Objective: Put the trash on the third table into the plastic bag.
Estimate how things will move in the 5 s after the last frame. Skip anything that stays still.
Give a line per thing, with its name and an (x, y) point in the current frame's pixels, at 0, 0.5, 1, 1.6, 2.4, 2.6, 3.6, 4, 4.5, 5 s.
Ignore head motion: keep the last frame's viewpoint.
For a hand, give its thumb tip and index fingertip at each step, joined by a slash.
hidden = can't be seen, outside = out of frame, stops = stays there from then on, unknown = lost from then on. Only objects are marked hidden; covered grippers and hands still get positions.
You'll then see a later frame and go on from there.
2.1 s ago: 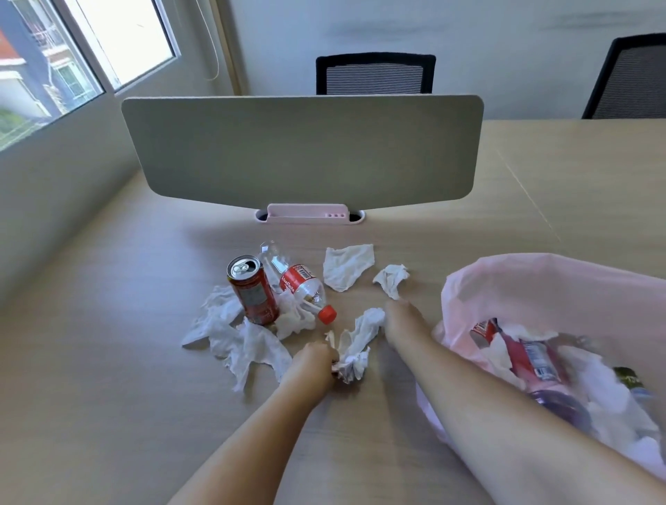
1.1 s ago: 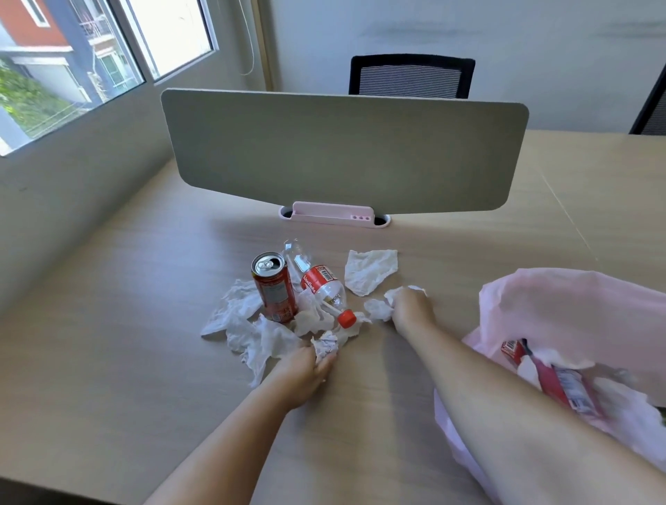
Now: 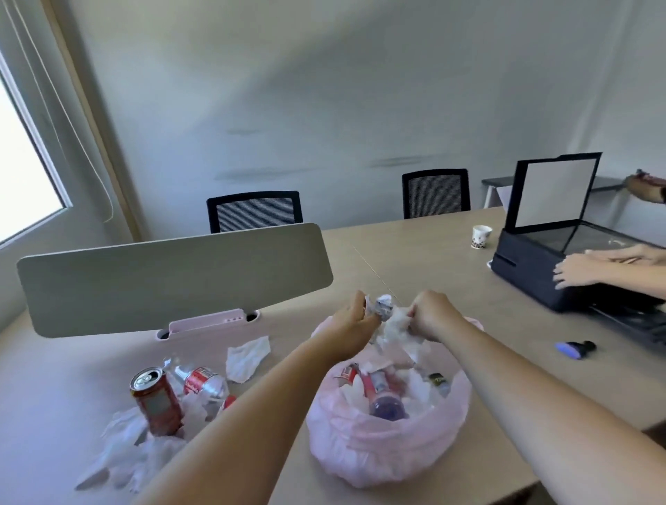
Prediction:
pink plastic bag: (387, 416) (387, 416) (387, 416) (387, 416) (387, 416) (387, 416) (348, 386) (347, 360) stops
plastic Coca-Cola bottle: (200, 382) (200, 382) (189, 378) (205, 378) (398, 262) (421, 297) (363, 359) (371, 355) (380, 351) (380, 351)
crumpled white paper wad: (381, 306) (388, 375) hidden hidden hidden hidden hidden hidden hidden hidden
bunch of white tissues: (154, 458) (164, 453) (172, 449) (186, 453) (347, 293) (398, 335) (337, 360) hidden hidden hidden
left hand: (378, 311)/(365, 318) (285, 305)/(280, 304) (168, 463)/(168, 421) (179, 473)/(187, 471) (346, 315)/(346, 317) (385, 358)/(387, 354) (274, 359)/(273, 327) (267, 356)/(267, 337) (115, 425)/(92, 410) (173, 407)/(159, 395)
right hand: (416, 328)/(416, 334) (324, 300)/(318, 305) (201, 402)/(214, 376) (230, 396)/(228, 389) (424, 221)/(425, 219) (436, 258)/(438, 253) (375, 378)/(367, 374) (323, 348)/(318, 351) (207, 371)/(205, 364) (135, 385)/(141, 368)

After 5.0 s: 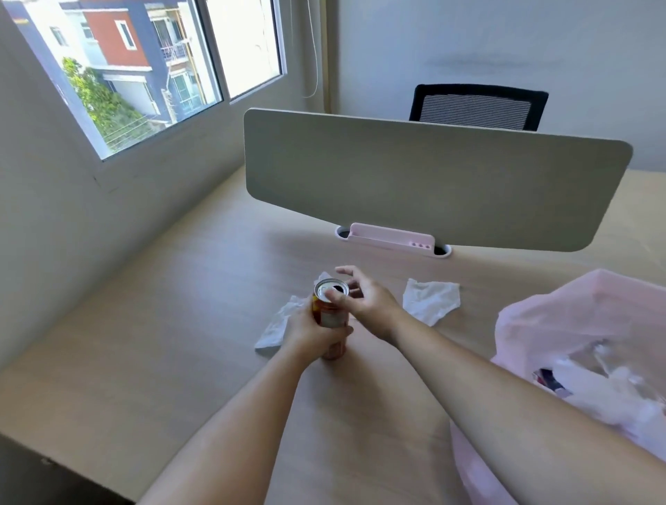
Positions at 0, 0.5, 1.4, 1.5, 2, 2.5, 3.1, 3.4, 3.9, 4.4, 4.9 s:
pink plastic bag: (578, 364) (578, 364) (578, 364) (578, 364) (578, 364) (552, 436) (560, 422) (562, 427) (526, 391) (418, 389) (418, 403)
red soda can: (332, 318) (298, 349) (375, 218) (444, 192) outside outside outside (491, 437) stops
flat white tissue: (431, 299) (431, 299) (434, 190) (500, 174) outside outside hidden hidden hidden hidden hidden
long white tissue: (279, 327) (288, 312) hidden hidden hidden hidden hidden hidden hidden hidden hidden
left hand: (350, 328)/(337, 305) (324, 349)/(308, 332) (417, 226)/(389, 208) (496, 206)/(456, 179) outside outside outside (557, 385)/(525, 358) (425, 354)/(438, 307) (309, 379)/(317, 317) (284, 409)/(285, 344)
right hand: (324, 292)/(330, 272) (369, 332)/(379, 296) (487, 187)/(464, 192) (579, 162)/(543, 169) outside outside outside outside outside (613, 391)/(571, 336) (538, 400)/(518, 357)

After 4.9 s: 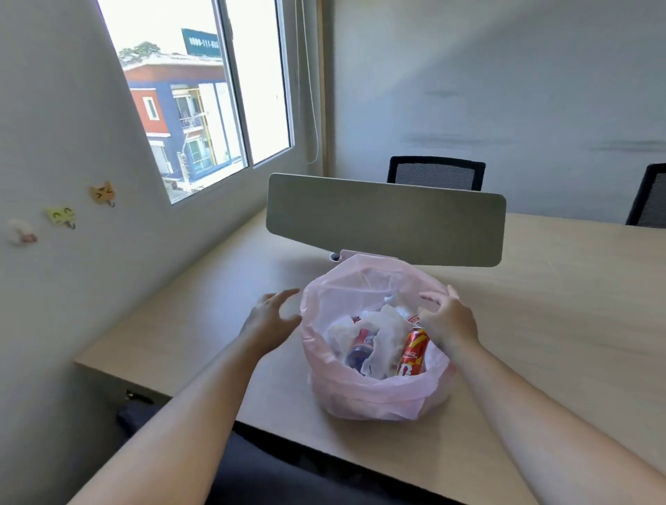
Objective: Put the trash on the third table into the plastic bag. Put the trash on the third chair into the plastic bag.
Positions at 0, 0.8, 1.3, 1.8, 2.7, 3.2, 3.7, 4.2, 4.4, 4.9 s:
black mesh office chair: (260, 474) outside outside outside outside stops
left hand: (298, 314)/(298, 287) (260, 500)/(179, 467) outside outside outside outside outside outside outside outside
right hand: (421, 309)/(417, 295) outside outside outside outside outside outside outside outside outside

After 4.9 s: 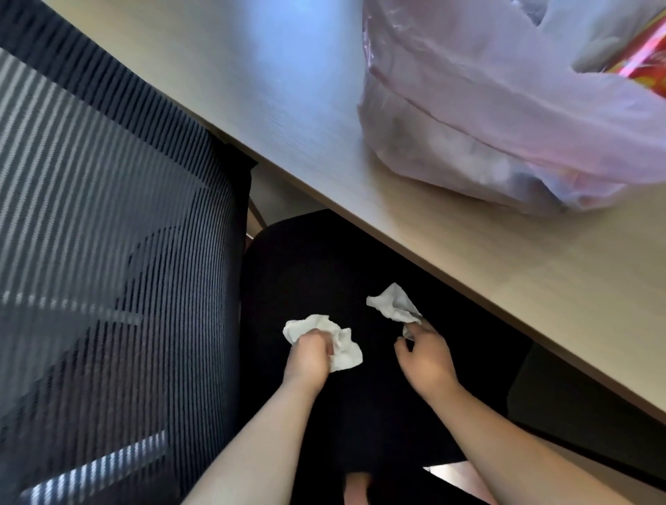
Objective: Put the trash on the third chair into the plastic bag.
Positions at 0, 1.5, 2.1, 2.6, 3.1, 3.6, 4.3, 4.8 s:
black mesh office chair: (114, 302) (114, 302) (114, 302) (144, 210) (279, 350) (351, 325) (366, 294) (332, 240)
large white tissue: (312, 332) outside stops
creased white tissue: (395, 305) outside hidden hidden hidden hidden hidden hidden
left hand: (325, 354)/(333, 359) outside unknown
right hand: (400, 335)/(399, 329) outside unknown

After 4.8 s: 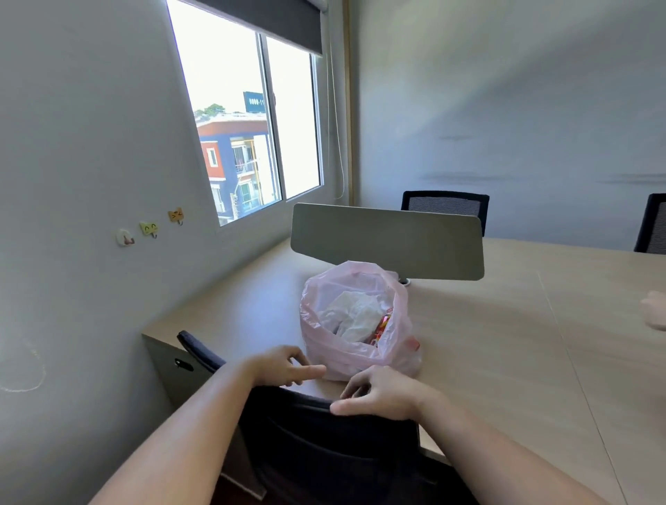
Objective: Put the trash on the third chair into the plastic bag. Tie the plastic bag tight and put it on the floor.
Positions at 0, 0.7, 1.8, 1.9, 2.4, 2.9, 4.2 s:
pink plastic bag: (357, 321) (348, 320) (349, 323) (348, 323) (360, 313) (367, 319) (373, 341)
left hand: (326, 367)/(311, 370) (320, 311)/(302, 316) (315, 282)/(320, 291) (313, 285)/(317, 292) (280, 266)/(281, 256) (276, 257)/(284, 253) (327, 270)/(334, 277)
right hand: (331, 404)/(342, 404) (383, 325)/(402, 329) (369, 296)/(377, 310) (375, 301)/(375, 303) (476, 273)/(472, 263) (511, 274)/(493, 261) (359, 329)/(350, 309)

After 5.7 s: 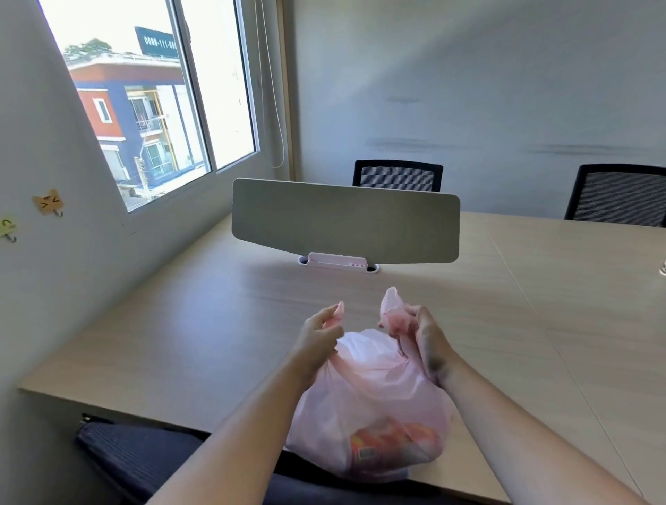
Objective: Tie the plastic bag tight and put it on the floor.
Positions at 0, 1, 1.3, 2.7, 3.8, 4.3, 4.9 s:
pink plastic bag: (369, 406) (374, 408) (370, 405) (375, 402) (372, 393) (321, 323) outside
left hand: (344, 329)/(347, 306) (377, 326)/(383, 337) (380, 341)/(386, 322) (305, 344)/(305, 354) (372, 314)/(358, 317) (196, 264)/(232, 259) outside
right hand: (404, 310)/(389, 326) (391, 337)/(390, 344) (395, 337)/(381, 332) (452, 368)/(441, 371) (351, 266)/(361, 275) (405, 216)/(403, 211) outside

